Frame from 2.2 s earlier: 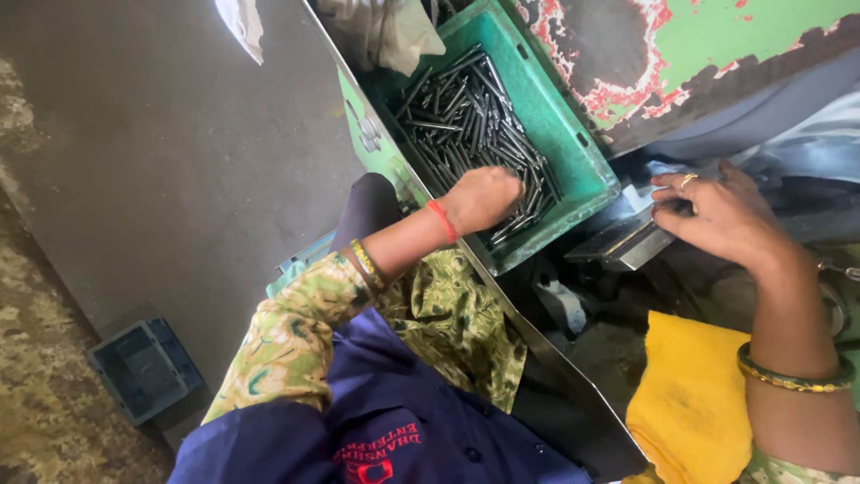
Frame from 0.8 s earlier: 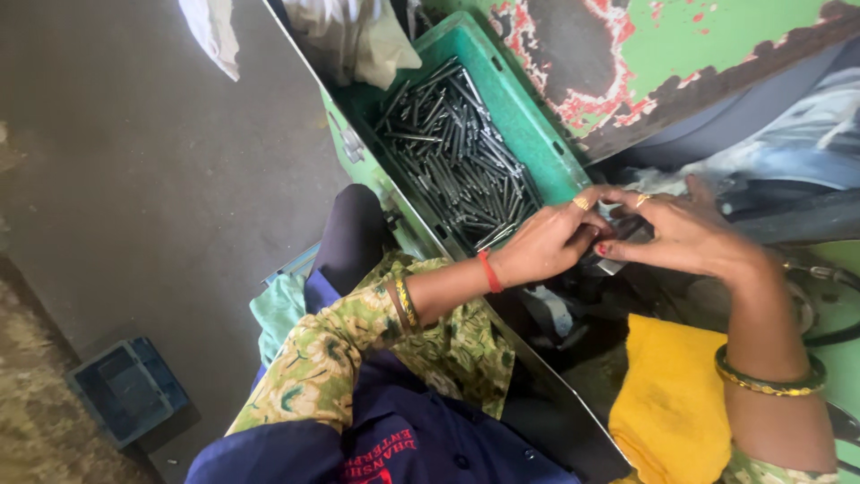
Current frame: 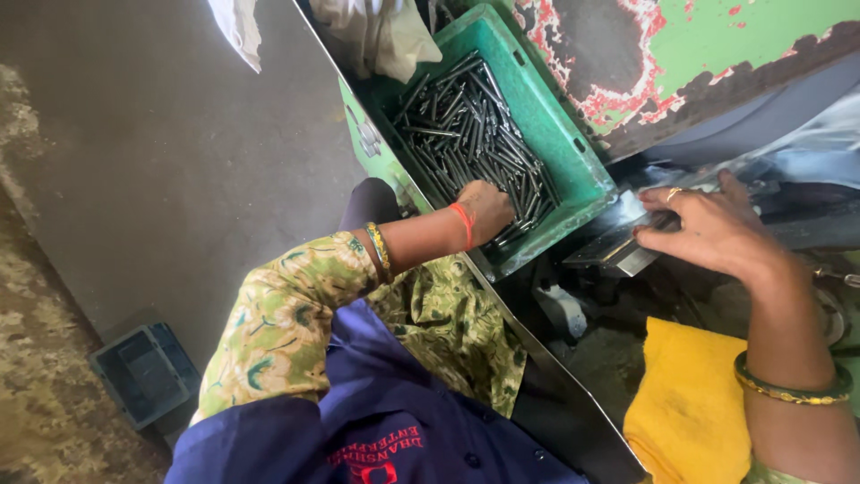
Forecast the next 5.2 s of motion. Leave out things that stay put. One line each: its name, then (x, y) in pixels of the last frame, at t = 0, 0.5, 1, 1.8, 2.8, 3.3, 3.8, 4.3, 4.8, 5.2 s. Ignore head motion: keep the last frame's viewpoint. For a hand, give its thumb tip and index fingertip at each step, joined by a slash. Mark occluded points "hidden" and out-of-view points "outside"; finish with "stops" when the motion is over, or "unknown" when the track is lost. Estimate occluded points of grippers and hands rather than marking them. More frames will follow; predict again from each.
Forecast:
steel pin: hidden hidden hidden hidden hidden hidden hidden (587, 213) (622, 246) (616, 244)
left hand: (494, 218)/(491, 219) (522, 219)/(522, 205) (634, 243)/(631, 237) (610, 244)/(622, 222) (526, 231)/(538, 224) (520, 225)/(534, 221) (524, 225)/(530, 218) (589, 195)/(613, 181) (646, 232)/(647, 211) (634, 207)/(637, 174)
right hand: (642, 238)/(646, 198) (652, 229)/(656, 192) (661, 215)/(656, 190) (637, 225)/(635, 191) (647, 232)/(646, 205) (656, 228)/(654, 203) (665, 221)/(663, 197) (660, 211)/(656, 195) (672, 202)/(658, 191) (645, 223)/(651, 176)

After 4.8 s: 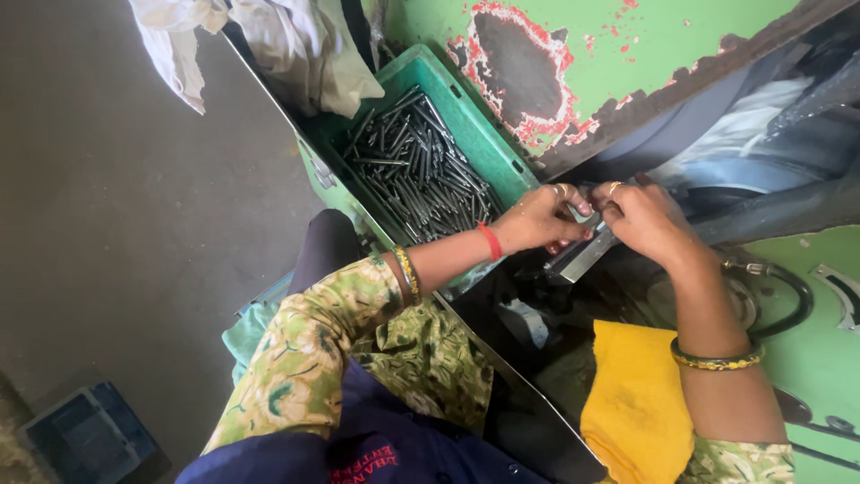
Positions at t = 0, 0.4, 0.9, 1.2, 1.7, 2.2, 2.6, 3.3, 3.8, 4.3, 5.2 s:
steel pin: hidden hidden hidden hidden hidden (541, 237) (582, 240) hidden hidden hidden hidden
steel pin: hidden hidden hidden hidden hidden hidden hidden hidden hidden (516, 198) (576, 249)
left hand: (588, 235)/(588, 216) (576, 214)/(575, 184) (472, 210)/(479, 205) (443, 235)/(444, 234) (454, 242)/(453, 242) (535, 237)/(549, 220) (557, 267)/(574, 251) (522, 221)/(549, 195) (497, 218)/(494, 215) (516, 206)/(516, 192) (551, 275)/(558, 259)
right hand: (608, 207)/(596, 198) (586, 228)/(587, 185) (584, 248)/(593, 202) (587, 241)/(593, 197) (593, 230)/(596, 201) (599, 218)/(592, 198) (606, 207)/(596, 196) (579, 258)/(588, 230) (587, 247)/(591, 214) (597, 231)/(594, 199) (601, 211)/(593, 196)

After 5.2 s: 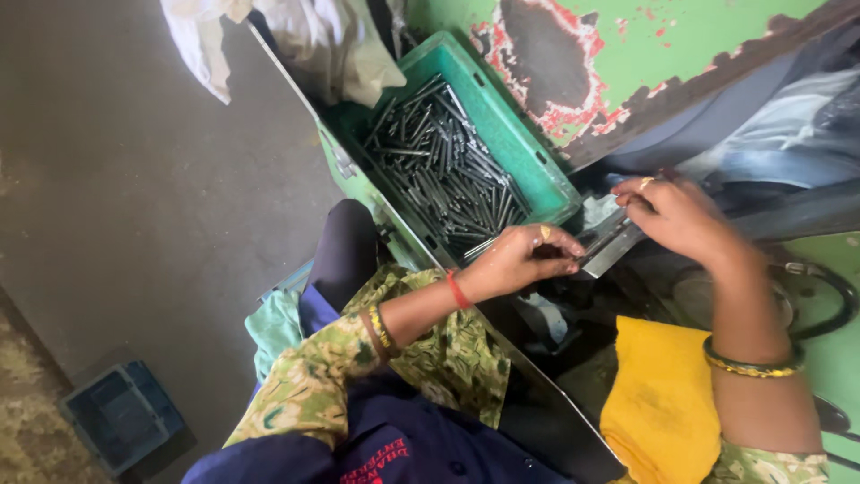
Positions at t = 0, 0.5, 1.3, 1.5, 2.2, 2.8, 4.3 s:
steel pin: hidden hidden hidden (546, 240) (595, 244) hidden hidden
left hand: (571, 269)/(579, 253) (570, 244)/(585, 232) (501, 199)/(499, 197) (573, 225)/(575, 213) (586, 247)/(603, 228) (596, 215)/(598, 179) (574, 222)/(574, 216)
right hand: (625, 205)/(618, 189) (591, 254)/(596, 231) (608, 236)/(607, 210) (614, 228)/(610, 206) (623, 215)/(614, 197) (587, 253)/(601, 193) (612, 224)/(611, 197)

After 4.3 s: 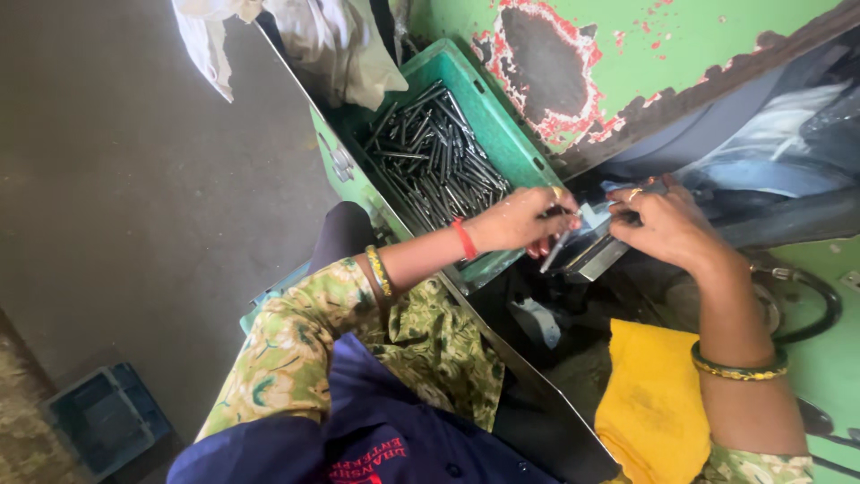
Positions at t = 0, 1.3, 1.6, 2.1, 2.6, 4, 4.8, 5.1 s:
steel pin: hidden hidden hidden hidden hidden hidden (507, 183) (547, 229)
left hand: (576, 224)/(576, 219) (585, 223)/(604, 187) (499, 231)/(507, 228) (492, 238)/(490, 239) (584, 249)/(586, 235) (450, 212)/(447, 212) (523, 196)/(521, 185) (565, 241)/(564, 232)
right hand: (613, 227)/(611, 201) (598, 262)/(609, 243) (609, 243)/(614, 214) (613, 237)/(617, 211) (615, 223)/(609, 206) (601, 247)/(603, 220) (606, 231)/(601, 213) (611, 225)/(602, 214)

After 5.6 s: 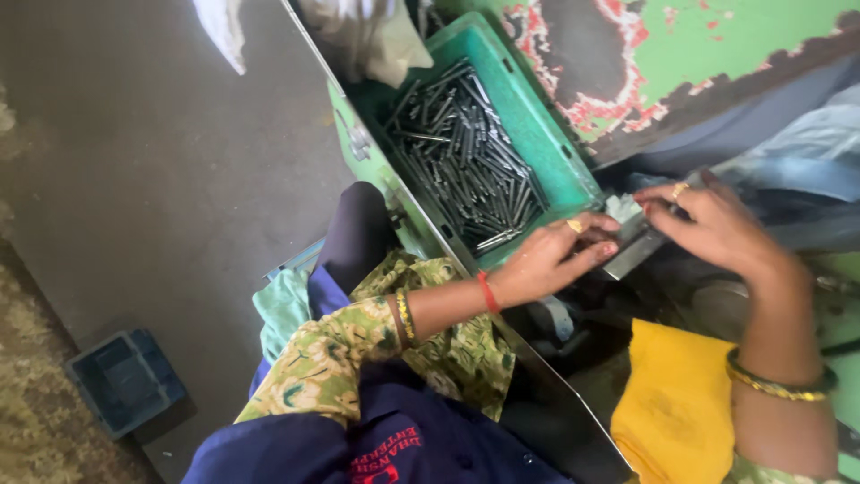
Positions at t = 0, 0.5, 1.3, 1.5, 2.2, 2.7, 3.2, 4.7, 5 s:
steel pin: hidden hidden hidden (580, 222) (632, 240) hidden hidden hidden hidden
left hand: (608, 251)/(610, 229) (534, 208)/(554, 192) (510, 212)/(509, 204) (559, 227)/(572, 215) (599, 264)/(622, 239) (579, 235)/(596, 221) (486, 202)/(480, 203) (604, 262)/(614, 226) (606, 267)/(632, 235)
right hand: (652, 211)/(640, 199) (623, 245)/(628, 216) (645, 230)/(646, 209) (648, 226)/(642, 206) (664, 209)/(649, 199) (625, 251)/(623, 223) (641, 233)/(641, 212) (661, 210)/(650, 201) (641, 244)/(647, 209)

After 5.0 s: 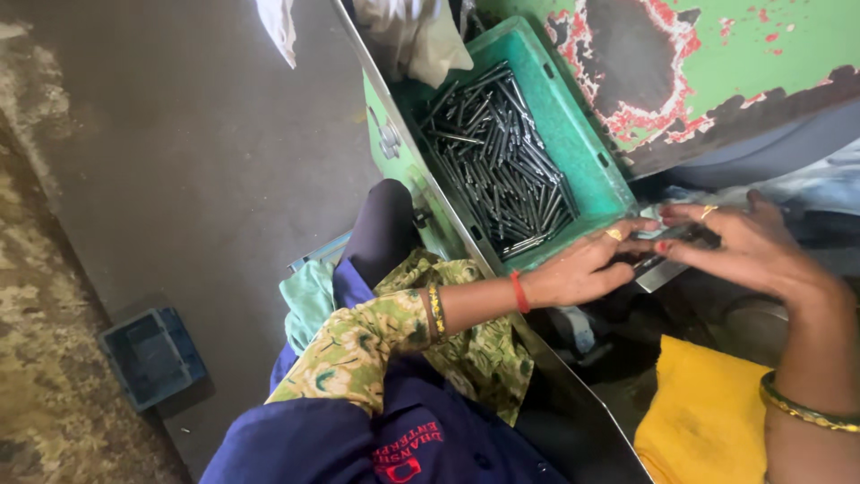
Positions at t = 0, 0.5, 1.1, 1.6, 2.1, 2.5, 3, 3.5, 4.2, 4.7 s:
steel pin: hidden hidden hidden (613, 234) (659, 248) hidden hidden hidden hidden hidden
left hand: (631, 271)/(661, 241) (513, 211)/(510, 209) (509, 211)/(505, 210) (607, 246)/(608, 227) (621, 272)/(650, 249) (638, 256)/(636, 224) (480, 201)/(482, 197) (498, 215)/(498, 215) (661, 228)/(654, 230) (652, 228)/(656, 201)
right hand: (667, 251)/(675, 216) (660, 250)/(666, 215) (668, 242)/(672, 213) (676, 234)/(673, 211) (685, 217)/(677, 205) (654, 247)/(659, 213) (662, 249)/(669, 217) (666, 245)/(675, 214) (675, 227)/(669, 211) (693, 221)/(686, 203)

